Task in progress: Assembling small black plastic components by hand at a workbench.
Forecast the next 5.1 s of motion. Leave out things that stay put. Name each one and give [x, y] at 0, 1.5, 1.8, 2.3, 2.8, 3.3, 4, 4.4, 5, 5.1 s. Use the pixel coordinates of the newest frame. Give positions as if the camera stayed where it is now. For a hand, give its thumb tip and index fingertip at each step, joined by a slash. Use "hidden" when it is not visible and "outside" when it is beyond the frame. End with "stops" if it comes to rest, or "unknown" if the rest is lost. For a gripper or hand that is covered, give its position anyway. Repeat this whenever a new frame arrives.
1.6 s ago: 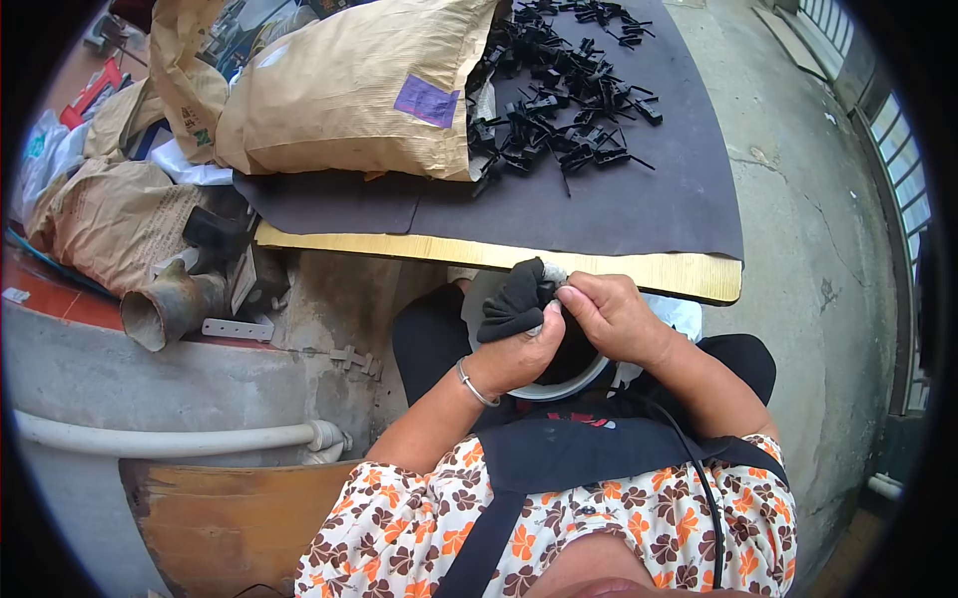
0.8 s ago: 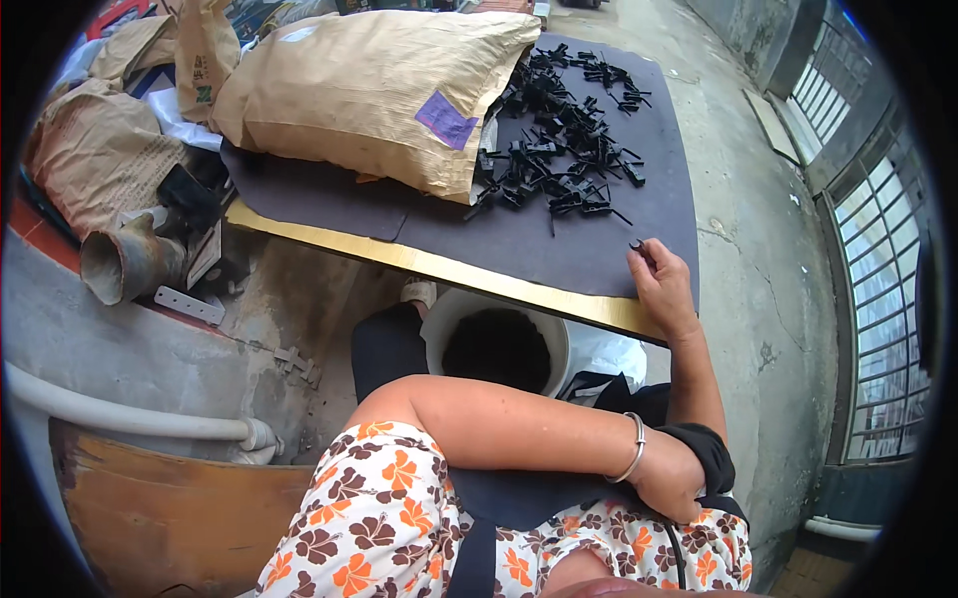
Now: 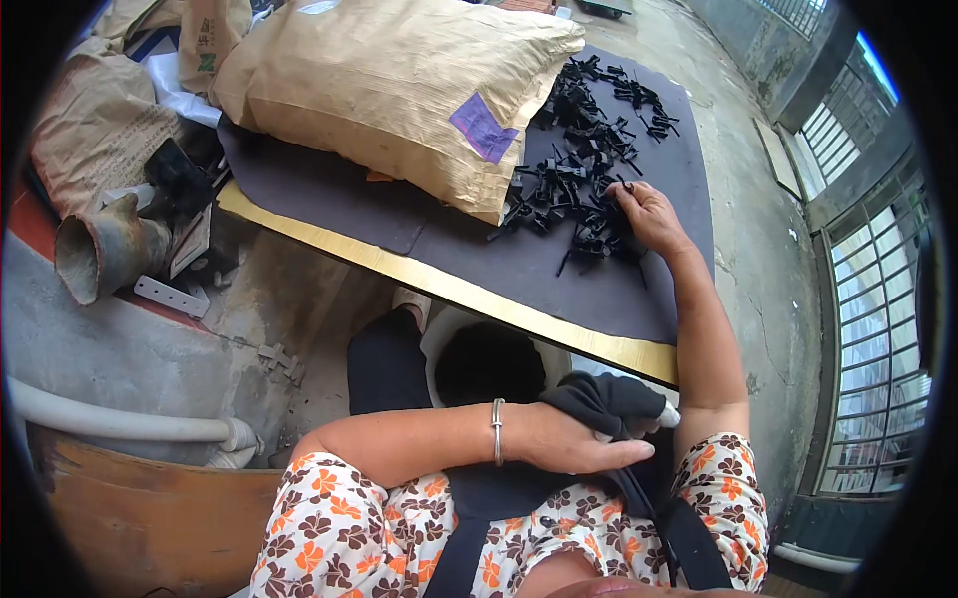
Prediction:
small metal trimming blade: [623, 184] hidden hidden hidden [604, 353] [603, 359] [602, 368] [607, 375] hidden hidden
black plastic clip part: hidden [608, 363] [615, 364] [598, 371] [589, 352] [582, 346] [572, 336] [563, 352] [572, 365] [567, 366]
left hand: [644, 453]/[663, 417] [608, 368]/[588, 368] [599, 371]/[588, 348] [584, 387]/[582, 396] [581, 372]/[592, 338] [576, 369]/[586, 342] [576, 346]/[585, 347] [564, 363]/[573, 335] [574, 380]/[582, 367] [571, 377]/[579, 368]
right hand: [617, 188]/[612, 193] [616, 375]/[626, 373] [605, 390]/[622, 391] [594, 390]/[608, 389] [609, 362]/[607, 372] [590, 354]/[580, 368] [599, 374]/[599, 364] [598, 374]/[602, 366] [589, 373]/[590, 383] [582, 371]/[584, 383]

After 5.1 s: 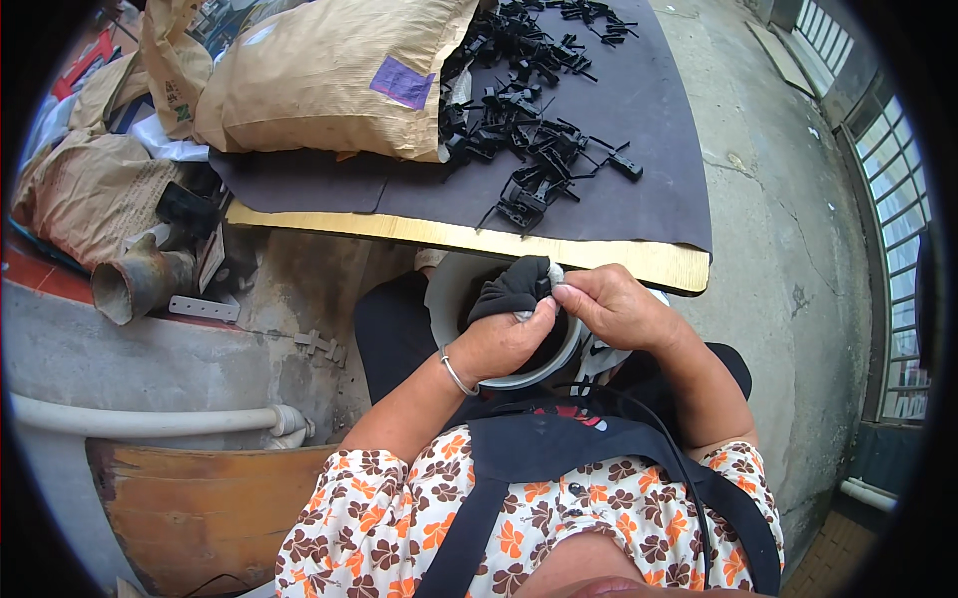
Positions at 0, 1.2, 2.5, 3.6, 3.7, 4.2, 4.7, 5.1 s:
small metal trimming blade: hidden [549, 260] [544, 275] hidden hidden hidden [539, 295] [542, 257]
black plastic clip part: hidden [513, 249] [532, 278] [525, 284] [524, 283] hidden hidden hidden
black plastic clip part: hidden [510, 213] [510, 213] [510, 213] [510, 213] [509, 222] [517, 261] [525, 266]
left hand: [551, 298]/[559, 287] [498, 255]/[507, 228] [519, 277]/[520, 241] [532, 294]/[538, 283] [533, 290]/[531, 278] [481, 279]/[482, 256] [525, 260]/[527, 225] [534, 282]/[539, 251]
right hand: [558, 289]/[570, 303] [544, 267]/[535, 250] [542, 274]/[544, 274] [534, 282]/[550, 295] [530, 285]/[543, 298] [528, 237]/[534, 212] [525, 310]/[526, 282] [544, 262]/[554, 270]

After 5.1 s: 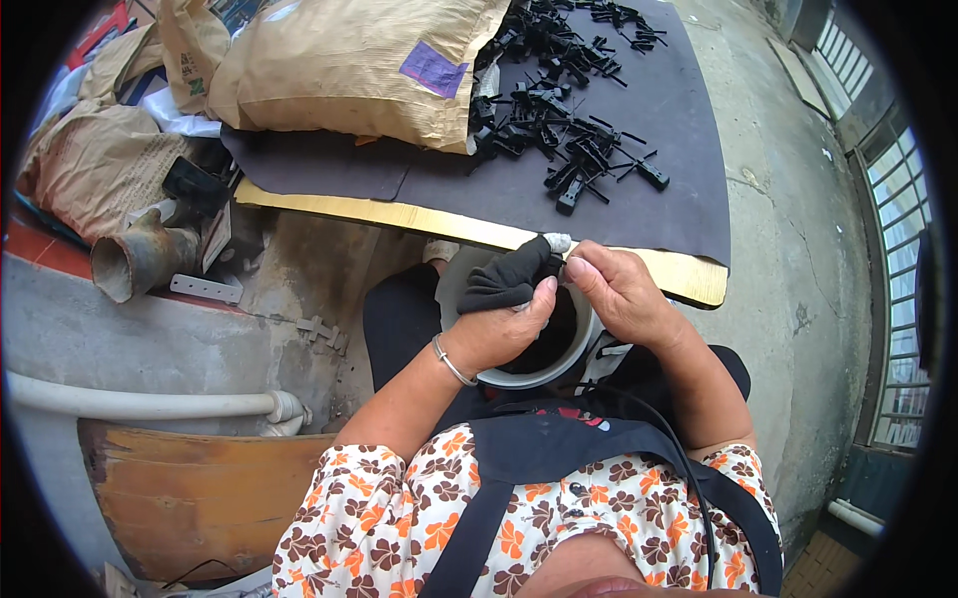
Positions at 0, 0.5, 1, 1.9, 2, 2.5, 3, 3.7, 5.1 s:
small metal trimming blade: [564, 259] [569, 269] [573, 280] [578, 243] [578, 239] hidden hidden hidden [578, 269]
black plastic clip part: [552, 268] [538, 260] [525, 254] [536, 265] hidden hidden hidden hidden hidden
black plastic clip part: [570, 194] [570, 194] [570, 194] [570, 194] [570, 194] [567, 208] [559, 270] [557, 264] [549, 270]
left hand: [555, 284]/[560, 253] [547, 285]/[550, 257] [531, 263]/[533, 231] [543, 283]/[547, 261] [542, 287]/[544, 261] [556, 239]/[540, 188] [559, 263]/[545, 222] [557, 280]/[561, 238] [554, 284]/[567, 256]
right hand: [567, 264]/[575, 273] [550, 268]/[561, 282] [570, 283]/[567, 273] [545, 272]/[558, 285] [568, 246]/[577, 249] [600, 244]/[605, 242] [571, 295]/[578, 291] [560, 265]/[569, 279] [563, 282]/[580, 290]

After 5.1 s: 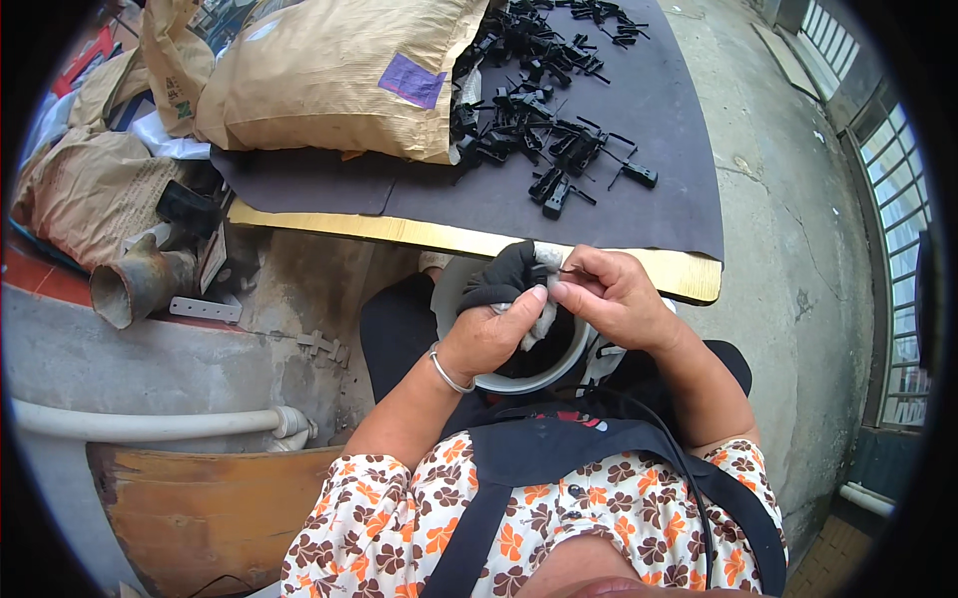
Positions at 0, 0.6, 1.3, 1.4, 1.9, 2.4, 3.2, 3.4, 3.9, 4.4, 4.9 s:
small metal trimming blade: [569, 274] [585, 238] [600, 201] [600, 210] [576, 277] [570, 301] [568, 287] [567, 284] [566, 276] hidden hidden
black plastic clip part: [542, 185] [542, 185] [542, 185] [556, 238] [549, 289] [549, 266] [554, 268] [546, 266] [527, 260] [539, 275] hidden
black plastic clip part: [555, 199] [555, 199] [555, 199] [555, 199] [555, 199] [555, 199] [555, 199] [555, 199] [555, 199] [555, 199] [574, 208]
left hand: [545, 290]/[558, 261] [532, 293]/[544, 269] [530, 292]/[532, 264] [516, 280]/[513, 250] [539, 270]/[544, 232] [544, 282]/[554, 245] [549, 282]/[558, 245] [541, 287]/[542, 250] [527, 272]/[527, 237] [547, 288]/[550, 260] [525, 269]/[522, 244]
right hand: [554, 287]/[572, 294] [545, 274]/[564, 291] [595, 206]/[604, 209] [594, 216]/[604, 221] [568, 299]/[573, 270] [549, 303]/[554, 292] [553, 272]/[560, 288] [544, 273]/[548, 289] [563, 281]/[564, 274] [551, 281]/[564, 294] [567, 226]/[591, 215]

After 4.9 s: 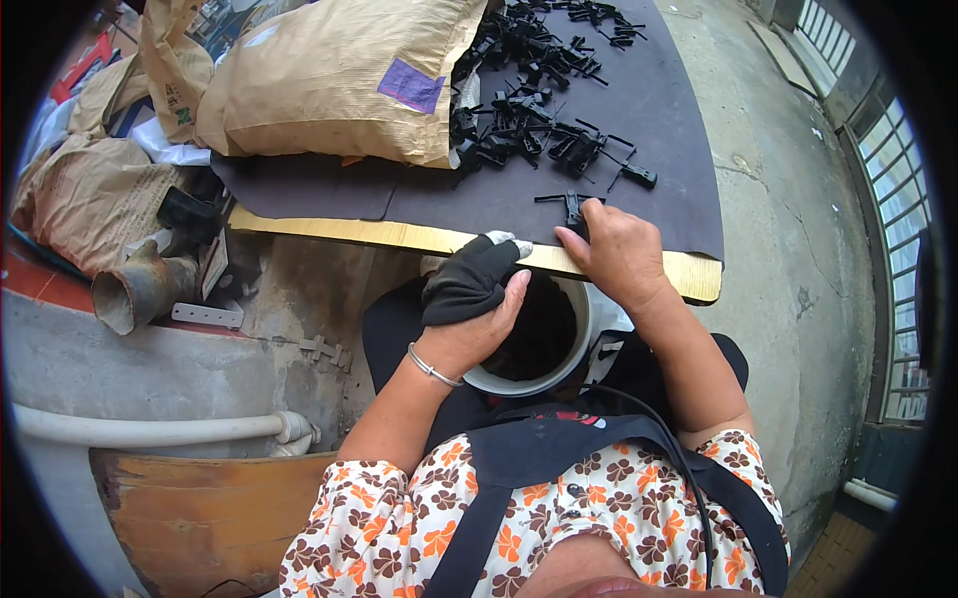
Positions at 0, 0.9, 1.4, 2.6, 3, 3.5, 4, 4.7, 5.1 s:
small metal trimming blade: hidden [574, 255] hidden hidden hidden hidden [574, 258] [570, 275] [568, 285]
black plastic clip part: [573, 211] [554, 271] [548, 271] [548, 272] hidden hidden hidden hidden hidden
black plastic clip part: [638, 176] [638, 176] [638, 176] [638, 176] [638, 176] [568, 259] [554, 273] [551, 272] [519, 258]
left hand: [526, 272]/[523, 247] [559, 293]/[564, 263] [550, 286]/[552, 251] [553, 282]/[561, 260] [542, 293]/[538, 271] [534, 249]/[562, 257] [566, 289]/[571, 257] [554, 288]/[555, 252] [526, 267]/[526, 233]
right hand: [567, 228]/[591, 218] [558, 271]/[576, 276] [553, 272]/[555, 282] [565, 282]/[567, 290] [609, 212]/[619, 206] [604, 265]/[589, 238] [563, 267]/[581, 270] [557, 271]/[563, 282] [572, 291]/[566, 281]

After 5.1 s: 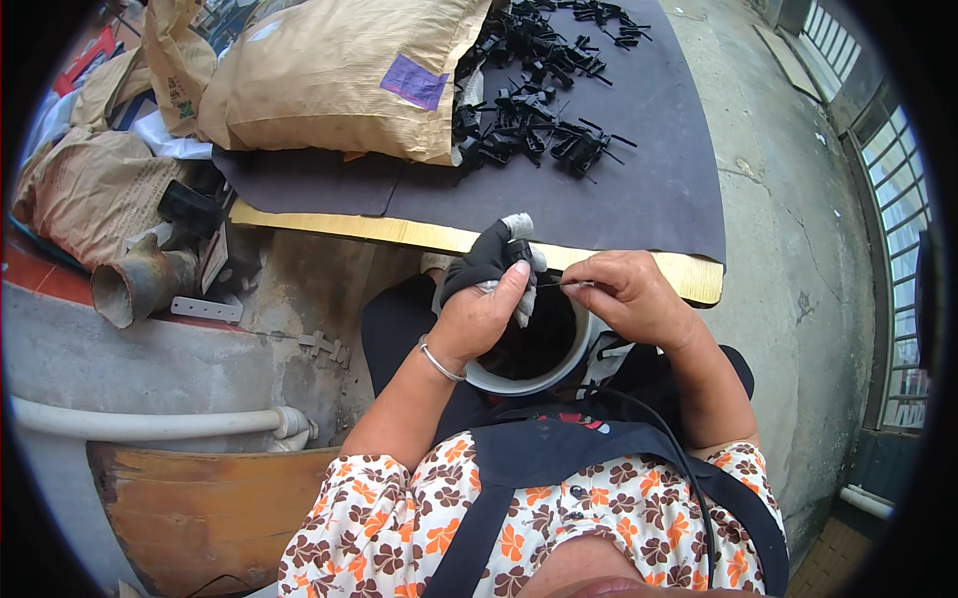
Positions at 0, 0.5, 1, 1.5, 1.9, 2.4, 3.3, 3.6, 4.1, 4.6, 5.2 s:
small metal trimming blade: [569, 284] [558, 280] [582, 208] [571, 269] [569, 281] [572, 276] [577, 267] [559, 270] hidden hidden hidden
black plastic clip part: [519, 256] [548, 273] hidden hidden hidden hidden hidden hidden hidden hidden hidden
black plastic clip part: hidden hidden [576, 160] [527, 239] [545, 262] [550, 265] [556, 269] [547, 266] [530, 268] [519, 266] hidden
left hand: [527, 266]/[527, 231] [554, 287]/[565, 272] [524, 286]/[522, 269] [510, 234]/[535, 220] [542, 261]/[542, 226] [553, 284]/[555, 243] [561, 292]/[573, 259] [552, 280]/[561, 252] [540, 283]/[548, 260] [530, 285]/[532, 272] [553, 124]/[544, 93]
right hand: [572, 290]/[567, 280] [565, 282]/[577, 289] [573, 216]/[586, 220] [569, 268]/[568, 257] [547, 299]/[567, 276] [557, 268]/[569, 279] [567, 282]/[573, 284] [562, 277]/[573, 287] [545, 267]/[553, 297] [527, 271]/[541, 279] [585, 174]/[615, 174]

